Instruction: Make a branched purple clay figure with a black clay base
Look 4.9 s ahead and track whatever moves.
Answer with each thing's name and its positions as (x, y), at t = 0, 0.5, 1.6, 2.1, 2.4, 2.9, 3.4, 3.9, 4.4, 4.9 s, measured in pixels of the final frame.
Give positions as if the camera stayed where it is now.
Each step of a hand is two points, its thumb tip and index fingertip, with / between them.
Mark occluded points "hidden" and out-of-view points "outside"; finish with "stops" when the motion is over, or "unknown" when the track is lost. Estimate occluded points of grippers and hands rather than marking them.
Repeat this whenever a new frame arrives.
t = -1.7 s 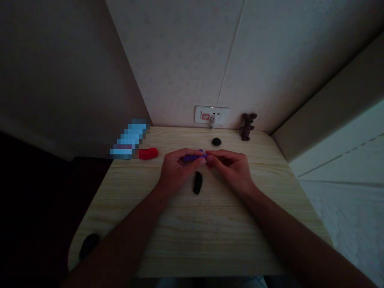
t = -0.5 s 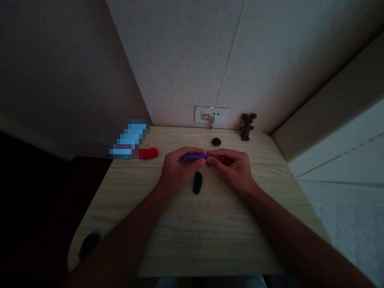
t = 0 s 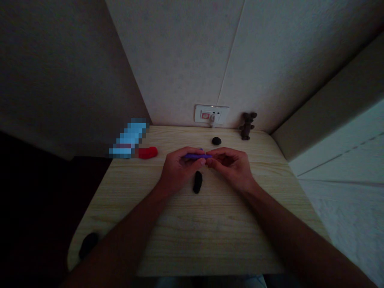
left hand: (208, 160)/(204, 154) (207, 160)/(201, 146) (206, 160)/(204, 155) stops

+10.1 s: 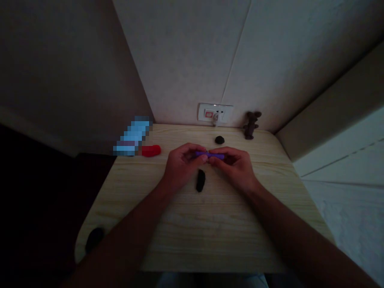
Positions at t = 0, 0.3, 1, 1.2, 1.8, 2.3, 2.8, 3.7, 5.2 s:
purple clay stick: (210, 155) (211, 156) (215, 156) (214, 155) (214, 159) (216, 160) (214, 160) (209, 164) (201, 167)
left hand: (210, 157)/(204, 151) (212, 160)/(207, 153) (212, 157)/(209, 154) (210, 156)/(209, 154) (207, 158)/(207, 157) (212, 160)/(204, 160) (212, 161)/(208, 158) (210, 156)/(209, 148) (212, 157)/(213, 164)

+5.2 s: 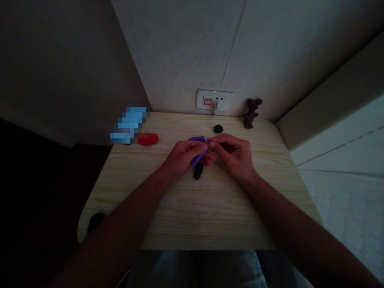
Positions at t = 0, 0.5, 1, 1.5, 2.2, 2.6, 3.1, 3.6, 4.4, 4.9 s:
purple clay stick: (199, 155) (196, 155) (198, 153) (198, 150) (195, 151) (196, 150) (199, 145) (201, 141) (204, 147) (206, 145)
left hand: (210, 145)/(211, 152) (209, 145)/(208, 152) (209, 148)/(210, 150) (208, 146)/(209, 147) (206, 143)/(207, 144) (205, 142)/(206, 139) (203, 141)/(203, 138) (206, 143)/(203, 136) (208, 146)/(206, 143) (208, 145)/(208, 147)
right hand: (208, 145)/(207, 142) (207, 148)/(203, 146) (209, 147)/(204, 141) (210, 149)/(201, 144) (211, 150)/(203, 142) (209, 152)/(201, 139) (205, 157)/(197, 138) (206, 155)/(200, 134) (213, 143)/(208, 135) (213, 141)/(212, 131)

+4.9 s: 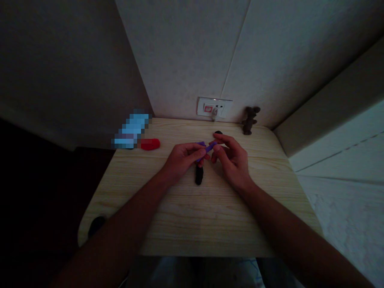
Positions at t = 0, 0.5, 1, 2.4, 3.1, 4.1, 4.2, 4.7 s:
purple clay stick: (206, 150) (207, 150) (183, 138) (192, 138) (192, 140) (197, 138) (195, 139) (191, 138)
purple clay body: (200, 144) (200, 144) (200, 144) (196, 151) (193, 152) (198, 151) (197, 151) (193, 149)
left hand: (208, 151)/(208, 153) (210, 152)/(205, 152) (183, 135)/(180, 135) (197, 155)/(201, 139) (199, 157)/(200, 139) (202, 155)/(206, 141) (201, 155)/(205, 140) (198, 153)/(199, 136)
right hand: (213, 147)/(212, 137) (206, 152)/(210, 138) (210, 147)/(209, 144) (203, 151)/(202, 152) (204, 154)/(198, 152) (203, 151)/(206, 157) (204, 150)/(206, 157) (215, 137)/(216, 143)

